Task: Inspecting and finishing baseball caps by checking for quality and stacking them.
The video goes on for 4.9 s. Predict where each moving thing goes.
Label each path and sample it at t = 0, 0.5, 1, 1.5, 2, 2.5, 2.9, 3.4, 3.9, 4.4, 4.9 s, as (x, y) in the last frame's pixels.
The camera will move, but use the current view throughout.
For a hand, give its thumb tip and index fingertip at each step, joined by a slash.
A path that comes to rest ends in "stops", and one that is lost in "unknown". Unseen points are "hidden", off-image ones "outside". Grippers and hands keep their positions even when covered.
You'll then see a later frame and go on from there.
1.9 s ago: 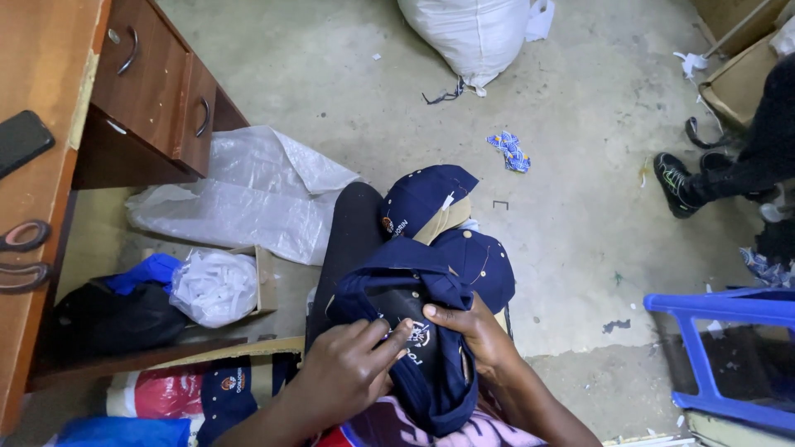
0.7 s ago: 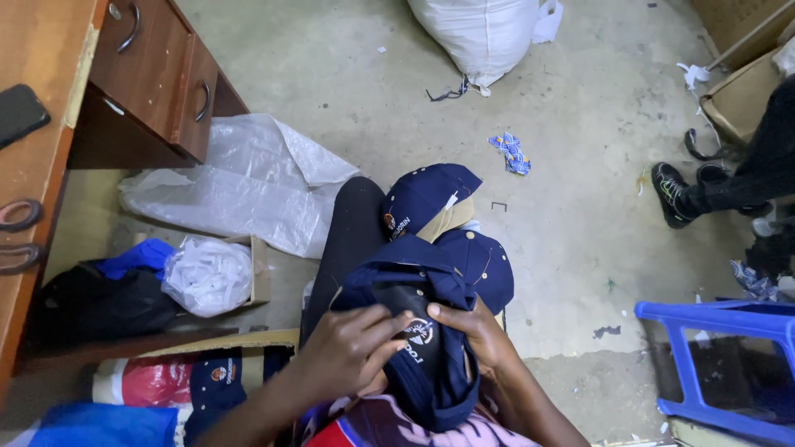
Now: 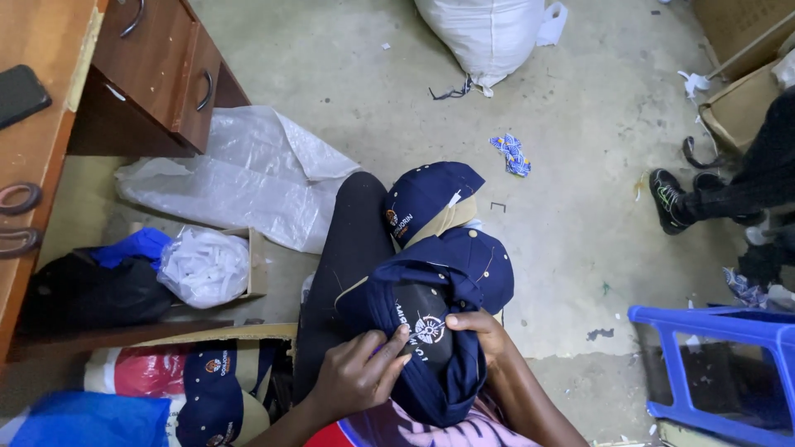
navy baseball cap with embroidered logo: (416, 329) (417, 331) (416, 331) (416, 330) (416, 328) (416, 327) (416, 325) (421, 292) (425, 313) (435, 307) (425, 322)
left hand: (402, 354)/(403, 329) (406, 355)/(408, 327) (404, 355)/(409, 328) (405, 349)/(414, 330) (405, 348)/(409, 325) (403, 347)/(413, 322) (401, 345)/(407, 322) (385, 322)/(399, 290) (403, 348)/(421, 333) (399, 345)/(401, 332) (406, 313)/(395, 254)
right hand: (455, 323)/(431, 315) (457, 321)/(427, 325) (455, 323)/(427, 322) (451, 318)/(425, 320) (452, 320)/(426, 319) (453, 322)/(428, 314) (451, 320)/(427, 311) (445, 295)/(438, 258) (461, 302)/(436, 279) (469, 291)/(446, 274) (432, 317)/(420, 287)

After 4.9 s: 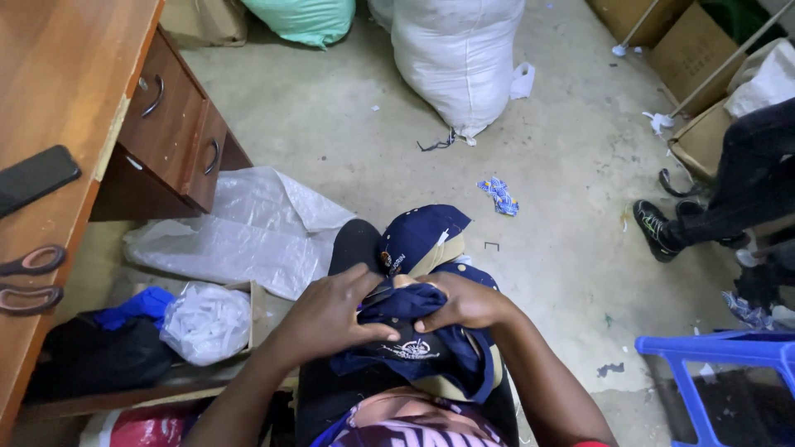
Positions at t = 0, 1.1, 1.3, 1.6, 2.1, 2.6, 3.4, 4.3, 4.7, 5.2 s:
navy baseball cap with embroidered logo: (412, 340) (418, 337) (409, 352) (413, 362) (410, 365) (410, 375) (409, 371) (411, 374) stops
left hand: (393, 332)/(380, 279) (331, 353)/(321, 332) (336, 364)/(343, 340) (398, 366)/(400, 328) (401, 372)/(405, 332) (400, 367)/(401, 347) (398, 366)/(402, 343) (400, 362)/(403, 346) stops
right hand: (418, 335)/(406, 309) (442, 319)/(468, 272) (430, 333)/(454, 292) (434, 336)/(442, 297) (444, 339)/(428, 312) (450, 345)/(456, 331) stops

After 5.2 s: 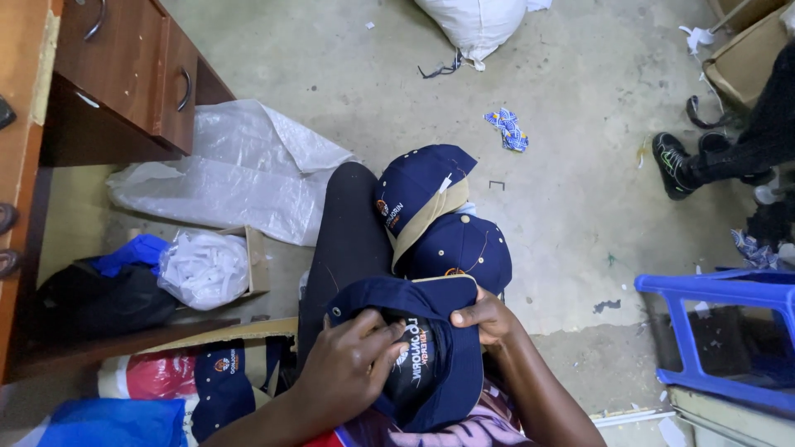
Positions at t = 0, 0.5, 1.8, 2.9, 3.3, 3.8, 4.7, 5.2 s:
left hand: (397, 348)/(402, 331) (395, 348)/(400, 330) (394, 349)/(399, 331) (394, 359)/(396, 335) (401, 355)/(398, 337) (397, 356)/(398, 338) (396, 359)/(397, 329) (379, 356)/(387, 332)

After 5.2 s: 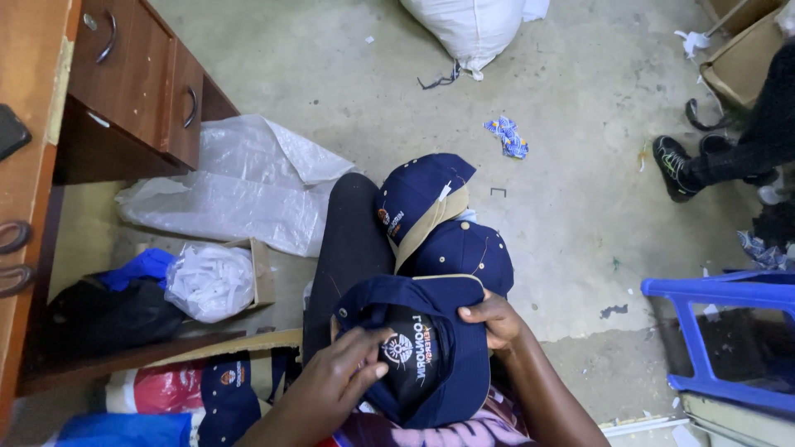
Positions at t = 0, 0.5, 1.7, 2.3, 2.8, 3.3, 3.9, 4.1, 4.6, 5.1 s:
left hand: (379, 363)/(386, 340) (394, 362)/(394, 321) (400, 373)/(401, 352) (400, 374)/(401, 356) (403, 371)/(403, 347) (398, 368)/(400, 347) (405, 366)/(402, 347) (407, 362)/(402, 351) (404, 359)/(408, 340) (411, 361)/(406, 336)
right hand: (464, 315)/(457, 306) (462, 314)/(460, 307) (461, 314)/(465, 310) (459, 315)/(457, 308) (462, 312)/(447, 303) (461, 311)/(449, 307) (455, 317)/(441, 294) stops

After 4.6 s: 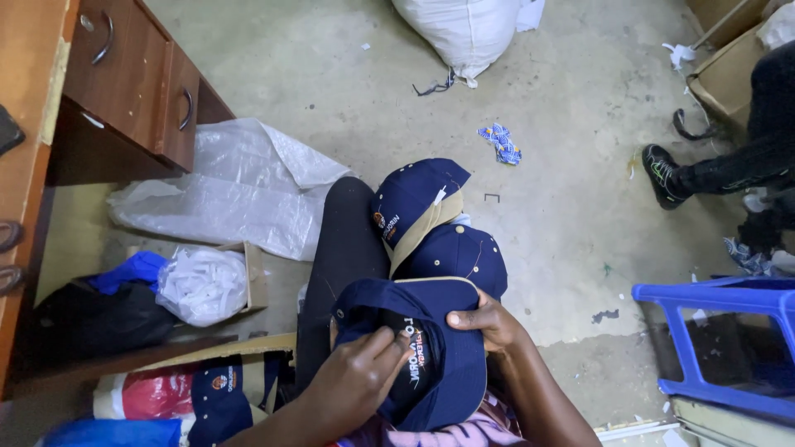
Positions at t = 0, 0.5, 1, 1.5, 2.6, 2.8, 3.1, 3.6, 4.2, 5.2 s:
left hand: (403, 360)/(407, 340) (409, 362)/(405, 337) (412, 358)/(411, 338) (402, 354)/(401, 330) (399, 359)/(396, 334) (394, 381)/(392, 360) (396, 374)/(393, 351) (392, 378)/(393, 360) (394, 373)/(396, 356) (398, 378)/(398, 369)
right hand: (453, 319)/(437, 295) (457, 317)/(440, 295) (456, 317)/(439, 294) (460, 315)/(443, 296) (458, 315)/(449, 302) (471, 327)/(472, 322) (460, 331)/(441, 320) (456, 320)/(440, 319) (456, 318)/(440, 315) (455, 315)/(432, 305)

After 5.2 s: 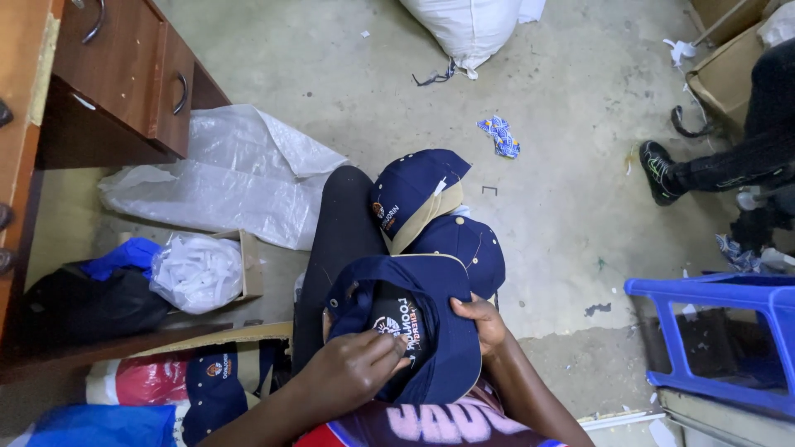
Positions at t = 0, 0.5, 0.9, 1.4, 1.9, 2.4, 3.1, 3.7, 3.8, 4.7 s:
small purple thread-trimming tool: hidden hidden (375, 316) (380, 341) hidden hidden hidden hidden hidden hidden
left hand: (400, 365)/(400, 356) (387, 365)/(393, 356) (392, 358)/(409, 345) (390, 358)/(405, 337) (395, 365)/(404, 340) (396, 361)/(403, 338) (397, 362)/(397, 341) (400, 356)/(400, 338) stops
right hand: (455, 304)/(433, 294) (453, 303)/(434, 302) (451, 304)/(442, 307) (452, 305)/(432, 301) (451, 302)/(430, 300) (453, 300)/(434, 303) (455, 297)/(435, 290) (461, 295)/(435, 289) (462, 294)/(435, 290) (469, 292)/(434, 278)

